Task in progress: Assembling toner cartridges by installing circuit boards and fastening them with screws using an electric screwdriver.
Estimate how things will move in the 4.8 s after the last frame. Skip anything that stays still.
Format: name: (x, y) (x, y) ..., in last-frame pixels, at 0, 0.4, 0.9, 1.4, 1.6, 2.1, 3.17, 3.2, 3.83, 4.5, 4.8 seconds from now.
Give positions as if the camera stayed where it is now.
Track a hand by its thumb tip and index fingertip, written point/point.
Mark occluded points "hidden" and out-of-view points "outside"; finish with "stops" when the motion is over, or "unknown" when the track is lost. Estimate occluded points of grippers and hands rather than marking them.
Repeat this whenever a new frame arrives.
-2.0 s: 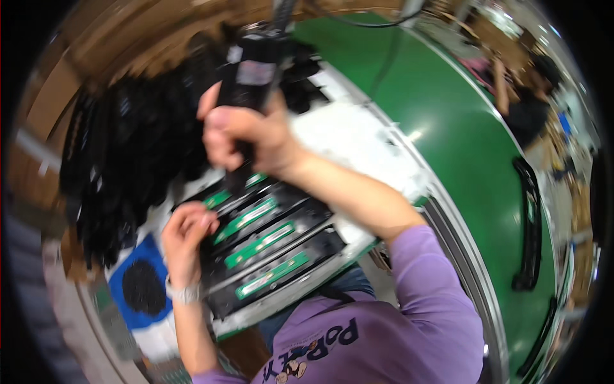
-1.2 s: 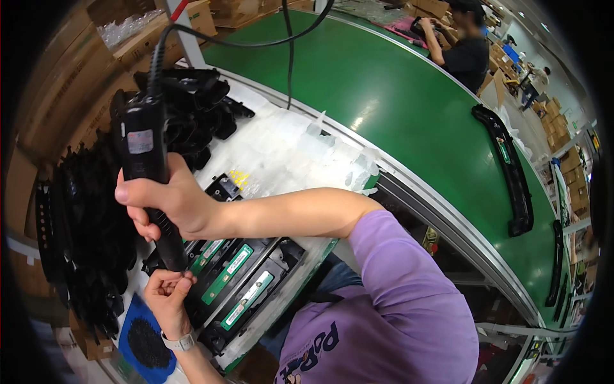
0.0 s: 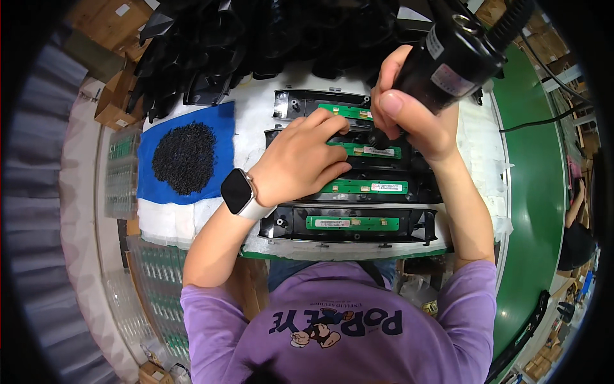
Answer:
black electric screwdriver: (437, 77) (442, 81) (500, 113) (490, 108) (482, 125) (463, 124) (387, 62) (386, 60) (466, 109) (443, 108) (404, 88)
left hand: (346, 168)/(341, 158) (342, 167)/(338, 157) (185, 161)/(177, 164) (217, 140)/(217, 138) (294, 144)/(304, 133) (322, 163)/(326, 150) (179, 149)/(173, 156) (179, 150)/(173, 156) (308, 157)/(311, 153) (332, 187)/(323, 178) (326, 192)/(316, 183)
right hand: (378, 92)/(388, 99) (393, 98)/(390, 76) (496, 135)/(450, 68) (498, 124)/(442, 62) (574, 143)/(522, 57) (548, 131)/(491, 55) (338, 81)/(344, 74) (337, 82)/(344, 75) (548, 110)/(495, 45) (491, 90)/(414, 47) (406, 35)/(367, 34)

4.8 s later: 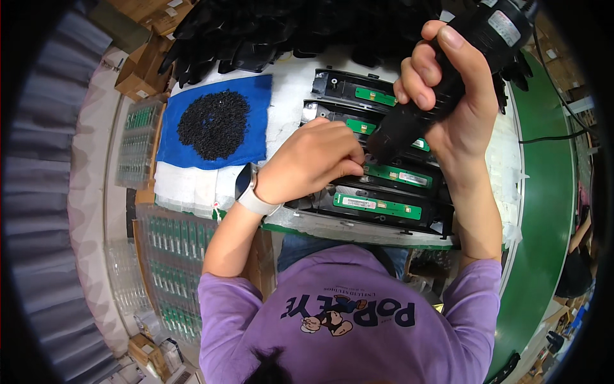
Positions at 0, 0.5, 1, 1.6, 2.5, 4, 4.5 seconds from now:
black electric screwdriver: (451, 79) (400, 43) (374, 43) (482, 88) (498, 126) (518, 123) (514, 156)
left hand: (359, 171)/(350, 160) (315, 113)/(321, 117) (307, 109)/(312, 108) (336, 129)/(337, 128) (362, 151)/(359, 137) (346, 121)/(347, 113) (384, 164)/(389, 152)
right hand: (457, 34)/(423, 28) (362, 43)/(353, 29) (327, 67)/(336, 64) (560, 90)/(517, 32) (562, 131)/(531, 75) (503, 107)/(494, 94) (568, 168)/(550, 123)

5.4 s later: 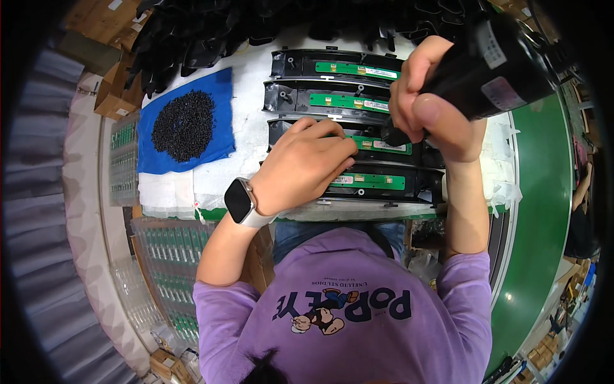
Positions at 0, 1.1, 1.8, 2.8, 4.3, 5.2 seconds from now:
black electric screwdriver: (468, 83) (496, 106) (489, 107) (472, 117) (446, 61) (410, 54)
left hand: (347, 163)/(352, 152) (191, 126)/(181, 128) (223, 103)/(233, 99) (326, 151)/(328, 146) (304, 124)/(306, 125) (311, 137)/(311, 133)
right hand: (409, 97)/(412, 75) (492, 126)/(461, 68) (484, 124)/(448, 64) (549, 126)/(505, 53) (451, 46)/(397, 17) (336, 90)/(349, 69)

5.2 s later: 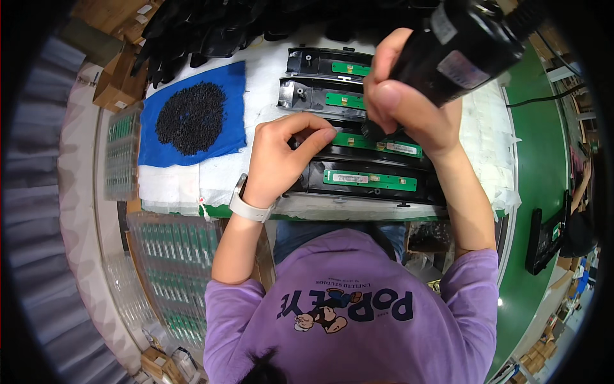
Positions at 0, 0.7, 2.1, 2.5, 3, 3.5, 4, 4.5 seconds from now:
black electric screwdriver: (441, 63) (530, 86) (408, 64) (385, 69) (460, 103) (474, 129) (502, 131) (522, 132)
left hand: (327, 135)/(327, 131) (313, 131)/(312, 138) (192, 117)/(184, 121) (195, 107)/(188, 117) (307, 155)/(312, 141) (331, 169)/(335, 156) (302, 142)/(284, 104) (190, 115)/(184, 119)
right hand: (371, 89)/(380, 70) (527, 96)/(496, 68) (341, 80)/(342, 50) (298, 117)/(320, 89) (549, 94)/(483, 20) (551, 127)/(512, 70) (557, 126)/(522, 82) (517, 141)/(495, 98)

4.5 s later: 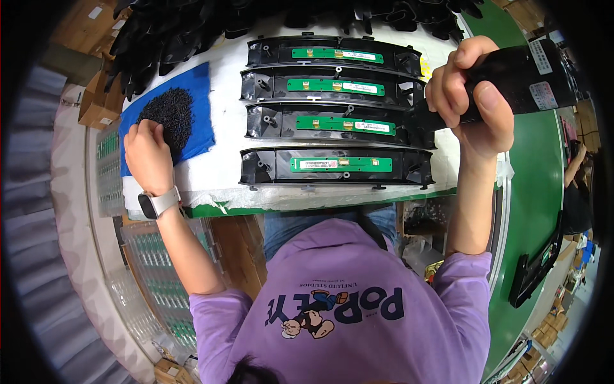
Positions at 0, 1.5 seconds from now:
black electric screwdriver: (497, 84) (471, 130)
left hand: (161, 125)/(155, 130) (323, 162)/(321, 150)
right hand: (492, 95)/(458, 52) (564, 159)/(533, 88)

